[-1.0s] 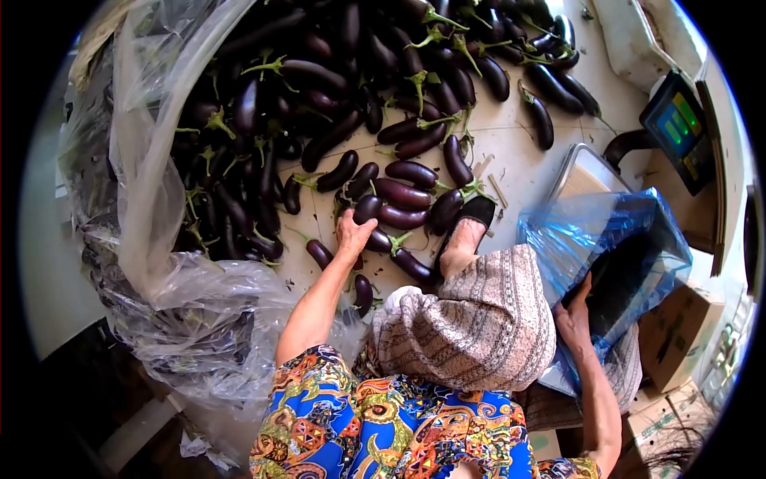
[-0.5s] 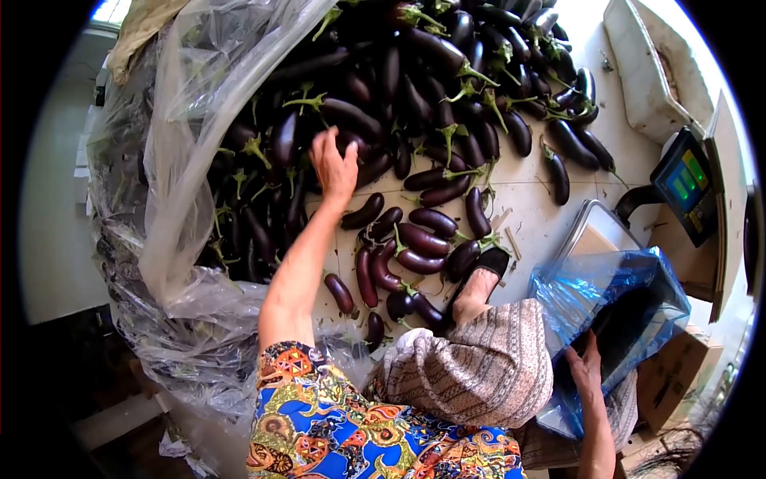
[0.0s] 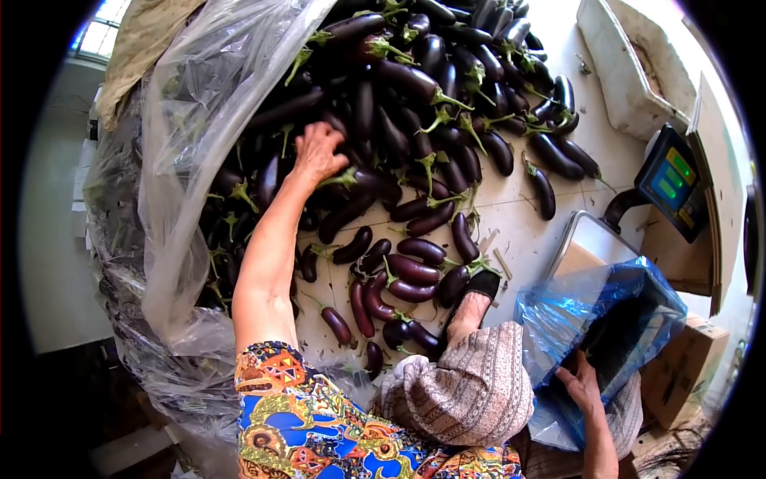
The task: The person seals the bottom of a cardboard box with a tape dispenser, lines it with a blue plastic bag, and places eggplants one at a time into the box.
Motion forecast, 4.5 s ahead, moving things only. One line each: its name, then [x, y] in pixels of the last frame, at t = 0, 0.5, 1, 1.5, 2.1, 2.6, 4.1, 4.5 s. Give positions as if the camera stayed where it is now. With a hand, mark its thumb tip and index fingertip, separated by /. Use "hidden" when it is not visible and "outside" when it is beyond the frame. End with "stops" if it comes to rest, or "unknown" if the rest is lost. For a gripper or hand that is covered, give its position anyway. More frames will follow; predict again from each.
dark eggplant with long green stem: [373, 183] [393, 199] stops
long dark purple eggplant: [287, 110] [297, 124] [474, 238] [623, 431] [577, 368] [580, 368] hidden hidden
plump dark eggplant: [227, 182] [227, 182] [227, 182] [227, 182] [227, 182] [231, 185] [319, 354] [284, 380]
large clear plastic sheet: [168, 228] [168, 228] [168, 228] [168, 228] [168, 228] [168, 228] [168, 228] [186, 377]
left hand: [336, 158]/[338, 138] [295, 138]/[295, 112] [476, 255]/[495, 238] [593, 305]/[618, 286] [240, 201]/[226, 201] [243, 178]/[220, 190] [322, 357]/[338, 354] [289, 380]/[292, 384]
right hand: [558, 370]/[572, 350] [558, 370]/[569, 351] [599, 348]/[606, 329] [634, 420]/[638, 384] [590, 345]/[612, 319] [589, 351]/[612, 319] [591, 341]/[609, 316] [589, 344]/[611, 314]

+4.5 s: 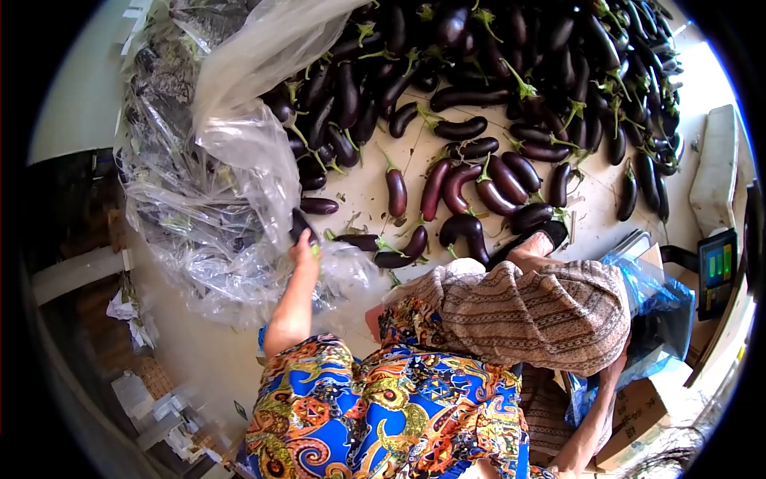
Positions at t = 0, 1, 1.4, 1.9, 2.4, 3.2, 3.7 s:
plump dark eggplant: [302, 228] [325, 280] [324, 274] [324, 274] [324, 274] hidden hidden
small purple eggplant: [318, 206] [318, 206] [318, 206] [348, 193] [408, 147] hidden hidden
large glossy purple eggplant: [451, 26] [451, 26] [451, 26] [451, 26] [451, 26] [449, 115] [446, 132]
large clear plastic sheet: [221, 162] [223, 178] [259, 82] stops
left hand: [305, 230]/[303, 237] [338, 291]/[312, 285] [346, 230]/[346, 221] [345, 207]/[340, 190] [414, 108]/[390, 87] [421, 126]/[451, 127] [459, 156]/[442, 129]

